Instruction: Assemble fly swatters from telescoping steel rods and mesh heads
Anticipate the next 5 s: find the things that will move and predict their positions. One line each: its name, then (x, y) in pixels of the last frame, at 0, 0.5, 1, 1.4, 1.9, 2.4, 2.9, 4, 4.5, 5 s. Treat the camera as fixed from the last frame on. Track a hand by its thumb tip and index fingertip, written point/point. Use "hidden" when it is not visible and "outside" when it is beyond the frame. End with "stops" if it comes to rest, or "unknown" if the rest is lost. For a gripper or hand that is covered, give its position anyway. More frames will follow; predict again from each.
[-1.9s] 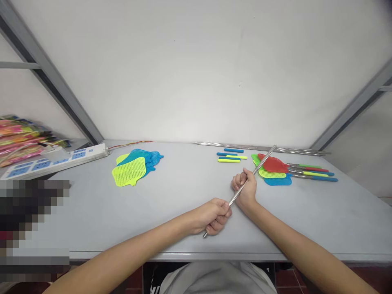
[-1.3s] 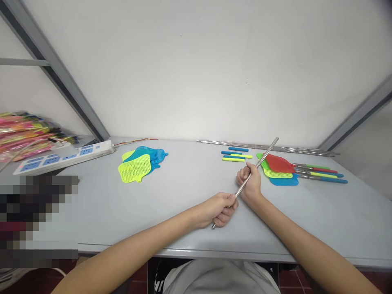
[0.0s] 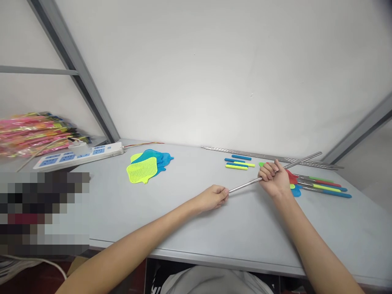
right hand: (275, 158)/(278, 171) (267, 163)/(274, 175) (269, 163)/(273, 176) (267, 163)/(270, 177) (264, 165)/(266, 180) (264, 160)/(268, 173) (268, 159)/(268, 161) (271, 162)/(274, 172) (273, 160)/(276, 175) (272, 162)/(275, 177)

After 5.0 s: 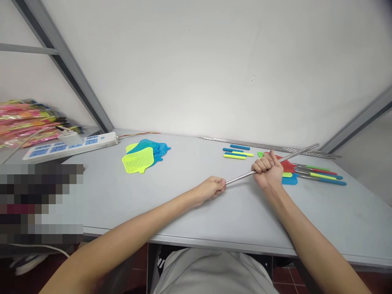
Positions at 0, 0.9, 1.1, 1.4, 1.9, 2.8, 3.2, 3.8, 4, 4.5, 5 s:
thin steel rod: (260, 171) (259, 169) (257, 170) (253, 172) (255, 174) (252, 177) (253, 174) (254, 172) (256, 173) (256, 174) (249, 181)
left hand: (230, 182)/(221, 190) (227, 175)/(221, 187) (222, 172)/(215, 183) (217, 173)/(216, 179) (221, 180)/(216, 185) (223, 182)/(215, 192) (224, 179)/(218, 191) (220, 172)/(214, 184) (222, 176)/(215, 187) (223, 184)/(215, 190) (218, 180)/(212, 188)
right hand: (271, 151)/(273, 166) (266, 152)/(270, 163) (258, 157)/(263, 166) (256, 160)/(259, 167) (258, 162)/(262, 172) (255, 163)/(257, 175) (257, 161)/(259, 172) (262, 158)/(264, 169) (260, 160)/(262, 170) (259, 160)/(261, 173) (252, 169)/(256, 181)

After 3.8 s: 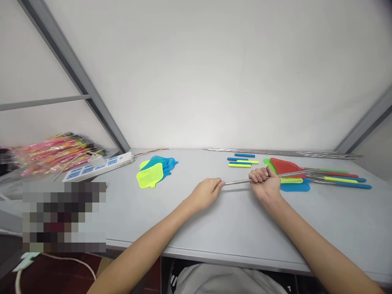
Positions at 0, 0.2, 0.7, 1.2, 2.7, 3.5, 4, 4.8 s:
thin steel rod: (258, 180) (260, 181) (261, 182) (255, 190) (260, 183) (271, 179) (266, 176) (244, 173)
left hand: (224, 182)/(219, 194) (226, 186)/(221, 197) (228, 194)/(222, 200) (223, 190)/(218, 198) (228, 186)/(221, 196) (230, 192)/(223, 202) (232, 190)/(226, 200) (212, 176)/(213, 179)
right hand: (266, 165)/(269, 176) (265, 167)/(267, 177) (264, 168)/(267, 180) (258, 177)/(263, 189) (262, 170)/(269, 181) (264, 165)/(268, 182) (259, 163)/(263, 179) (274, 166)/(276, 163)

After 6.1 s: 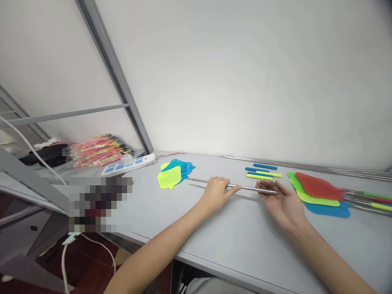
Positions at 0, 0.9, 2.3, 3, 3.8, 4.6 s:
thin steel rod: (232, 185) (221, 183) (224, 183) (224, 185) stops
right hand: (275, 183)/(273, 181) (256, 191)/(255, 200) (254, 190)/(254, 197) stops

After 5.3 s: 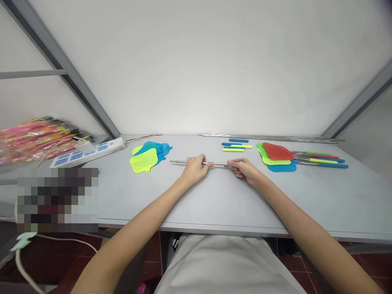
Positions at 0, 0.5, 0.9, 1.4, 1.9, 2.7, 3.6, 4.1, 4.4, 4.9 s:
thin steel rod: (200, 163) (200, 164) (199, 164) (200, 162) (201, 163) (200, 166) (203, 164) (205, 163) (209, 161) (212, 160)
left hand: (212, 163)/(206, 164) (213, 164)/(200, 169) (212, 164)/(199, 172) (211, 163)/(203, 170) (212, 163)/(199, 166) (213, 165)/(198, 171) (215, 164)/(205, 165) (213, 163)/(204, 165) (210, 161)/(204, 164) (211, 162)/(207, 160)
right hand: (227, 161)/(226, 168) (226, 161)/(229, 168) (228, 162)/(233, 169) (228, 162)/(231, 169) (226, 161)/(231, 168) (227, 162)/(232, 169) (228, 161)/(230, 166) (229, 159)/(232, 165) (234, 157)/(237, 162) (237, 156)/(237, 159)

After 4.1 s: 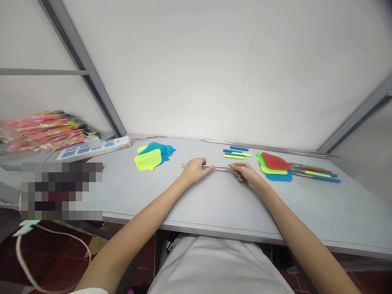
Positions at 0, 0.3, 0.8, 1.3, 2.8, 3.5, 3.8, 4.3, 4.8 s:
left hand: (215, 167)/(206, 168) (212, 165)/(206, 167) (213, 166)/(209, 164) (213, 166)/(210, 167) (212, 166)/(203, 174) (213, 168)/(201, 173) (216, 169)/(202, 175) (216, 169)/(205, 178) (215, 170)/(210, 169)

